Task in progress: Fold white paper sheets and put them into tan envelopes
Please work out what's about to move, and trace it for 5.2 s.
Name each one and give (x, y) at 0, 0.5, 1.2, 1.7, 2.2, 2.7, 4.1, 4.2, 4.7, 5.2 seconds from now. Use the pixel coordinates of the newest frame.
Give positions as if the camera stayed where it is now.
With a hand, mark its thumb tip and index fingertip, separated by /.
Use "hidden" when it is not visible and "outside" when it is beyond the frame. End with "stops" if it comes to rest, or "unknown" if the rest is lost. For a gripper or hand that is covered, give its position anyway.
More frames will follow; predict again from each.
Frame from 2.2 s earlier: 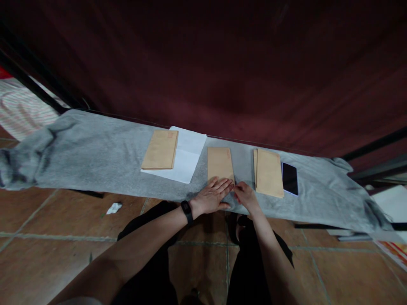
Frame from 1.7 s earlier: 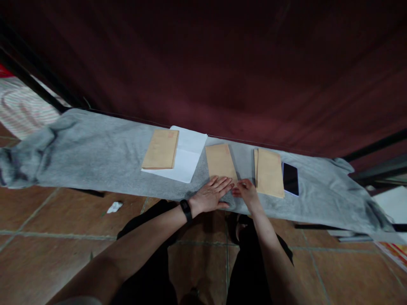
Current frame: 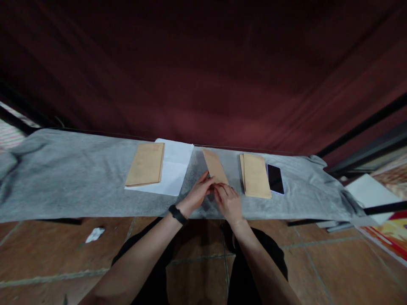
tan envelope: (216, 169) (212, 172) (212, 171) (212, 172) (213, 171) (214, 174) (223, 164) (225, 159) (220, 170) (218, 171)
right hand: (217, 192)/(213, 186) (216, 194)/(215, 183) (216, 194)/(217, 182) (216, 194)/(216, 182) (224, 192)/(224, 181) (230, 193)/(230, 181) (233, 184)/(228, 180) (234, 182)/(231, 181) (228, 186)/(230, 189) (227, 191)/(229, 189)

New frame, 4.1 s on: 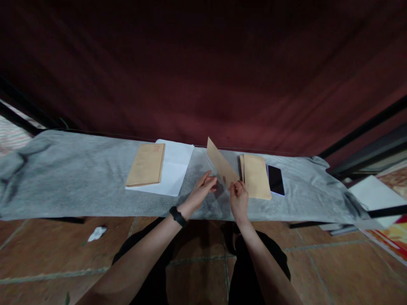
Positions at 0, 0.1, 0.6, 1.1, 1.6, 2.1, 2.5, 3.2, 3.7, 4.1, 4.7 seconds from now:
tan envelope: (222, 165) (224, 160) (219, 170) (218, 171) (218, 172) (228, 164) (246, 162) (258, 175) (256, 175) stops
left hand: (216, 180)/(212, 171) (219, 184)/(212, 173) (212, 191)/(208, 173) (220, 199)/(223, 185) (224, 208)/(226, 190) (223, 208)/(226, 187) (221, 204)/(224, 187) (220, 203)/(222, 190) (219, 203)/(222, 191) (210, 190)/(208, 178) (182, 178)/(179, 176)
right hand: (232, 185)/(227, 181) (233, 183)/(230, 182) (227, 187)/(230, 190) (226, 192)/(228, 190) (225, 190)/(228, 190) (234, 187)/(239, 188) (250, 184)/(255, 187) (266, 194)/(269, 190) (264, 194)/(269, 189) (265, 190)/(268, 183) (218, 193)/(215, 186)

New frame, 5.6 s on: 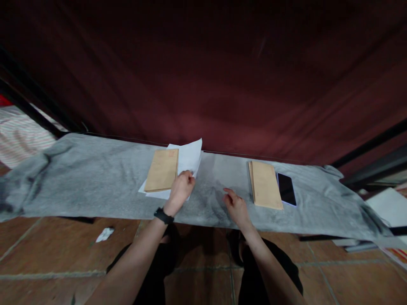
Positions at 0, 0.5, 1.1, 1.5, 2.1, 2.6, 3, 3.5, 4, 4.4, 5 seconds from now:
white paper sheet: (180, 166) (216, 188) (224, 187) (223, 185) (222, 185) (223, 185) (223, 186) (222, 184) (222, 184) (223, 185) (227, 159)
left hand: (192, 179)/(193, 180) (234, 202)/(235, 203) (211, 196)/(211, 185) (223, 201)/(224, 189) (219, 199)/(215, 184) (222, 204)/(223, 191) (215, 200)/(212, 186) (220, 188)/(221, 178) (214, 173)/(210, 165) (209, 168)/(206, 163) (215, 148)/(210, 148)
right hand: (226, 197)/(222, 190) (233, 191)/(231, 191) (238, 190)/(242, 181) (226, 193)/(226, 183) (229, 196)/(233, 185) (227, 201)/(227, 189) (227, 204)/(230, 191) (227, 185)/(226, 178) (227, 175)/(231, 168) (238, 174)/(244, 168) (248, 158)/(247, 156)

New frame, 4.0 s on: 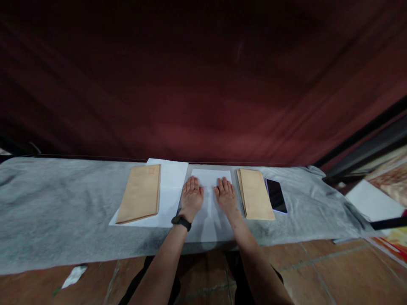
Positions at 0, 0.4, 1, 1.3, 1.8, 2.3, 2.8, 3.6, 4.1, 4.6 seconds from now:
white paper sheet: (211, 202) (212, 204) (210, 182) (218, 179) (211, 210) (210, 211) (212, 197) (210, 201) (211, 198) (211, 198)
left hand: (201, 189)/(197, 180) (196, 184)/(192, 178) (198, 168)/(193, 166) (193, 183)/(188, 182) (199, 228)/(205, 205) (191, 233)/(199, 225) (193, 207)/(193, 208) (192, 209)/(189, 215) (191, 199)/(186, 201) (191, 196)/(188, 196)
right hand: (216, 189)/(220, 180) (228, 186)/(233, 179) (235, 173)/(235, 169) (245, 182)/(242, 181) (229, 220)/(216, 207) (231, 232)/(219, 225) (231, 207)/(227, 207) (229, 210)/(230, 217) (229, 205)/(232, 200) (228, 202)/(231, 191)

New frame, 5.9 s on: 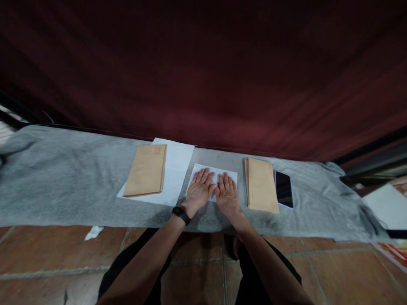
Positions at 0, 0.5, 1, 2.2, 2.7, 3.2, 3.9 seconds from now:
left hand: (214, 186)/(214, 175) (205, 182)/(200, 170) (205, 183)/(204, 171) (214, 181)/(215, 170) (210, 180)/(212, 169) (206, 176)/(203, 165) (207, 184)/(204, 171)
right hand: (217, 188)/(220, 176) (225, 188)/(232, 177) (211, 190)/(213, 177) (226, 189)/(229, 178) (212, 180)/(215, 171) (220, 182)/(228, 172) (222, 184)/(231, 173)

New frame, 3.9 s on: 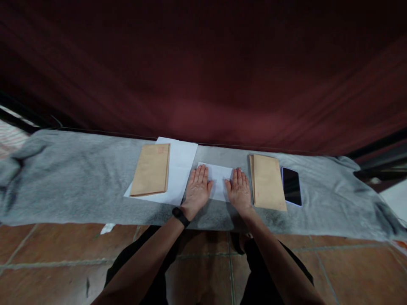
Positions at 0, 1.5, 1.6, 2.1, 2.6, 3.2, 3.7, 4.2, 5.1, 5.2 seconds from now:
left hand: (211, 183)/(208, 169) (216, 203)/(216, 187) (215, 203)/(214, 187) (208, 202)/(204, 185) (211, 209)/(214, 193) (210, 209)/(201, 190) (217, 190)/(220, 177) (212, 176)/(207, 165) (213, 185)/(214, 173) (213, 184)/(212, 172)
right hand: (227, 182)/(235, 170) (220, 199)/(224, 184) (221, 200)/(225, 184) (228, 202)/(237, 187) (211, 217)/(216, 197) (228, 216)/(238, 198) (219, 196)/(221, 181) (225, 184)/(231, 173) (219, 187)/(220, 175) (221, 184)/(224, 173)

